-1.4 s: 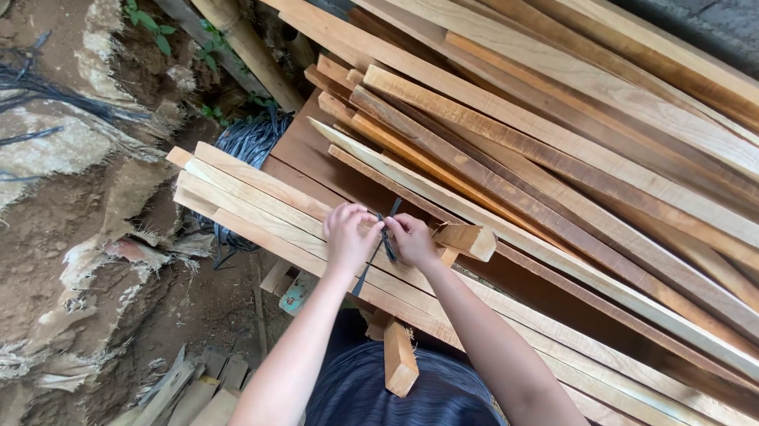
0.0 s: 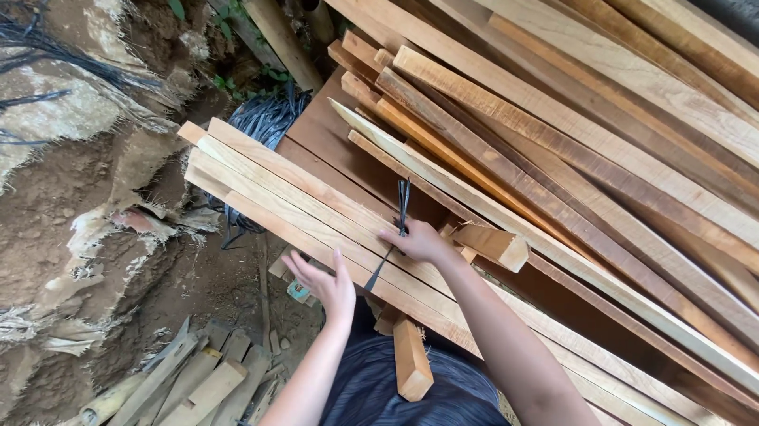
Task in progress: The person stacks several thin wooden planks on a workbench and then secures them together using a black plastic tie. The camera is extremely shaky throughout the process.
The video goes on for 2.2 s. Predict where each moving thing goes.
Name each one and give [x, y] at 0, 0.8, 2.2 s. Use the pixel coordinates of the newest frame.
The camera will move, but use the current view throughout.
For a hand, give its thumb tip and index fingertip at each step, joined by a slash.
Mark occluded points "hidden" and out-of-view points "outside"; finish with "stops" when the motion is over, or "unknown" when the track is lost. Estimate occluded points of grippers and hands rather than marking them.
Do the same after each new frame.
left hand: [338, 248]/[287, 251] [349, 267]/[368, 260] [397, 247]/[373, 221]
right hand: [379, 231]/[396, 222] [374, 238]/[393, 239] [407, 210]/[404, 215]

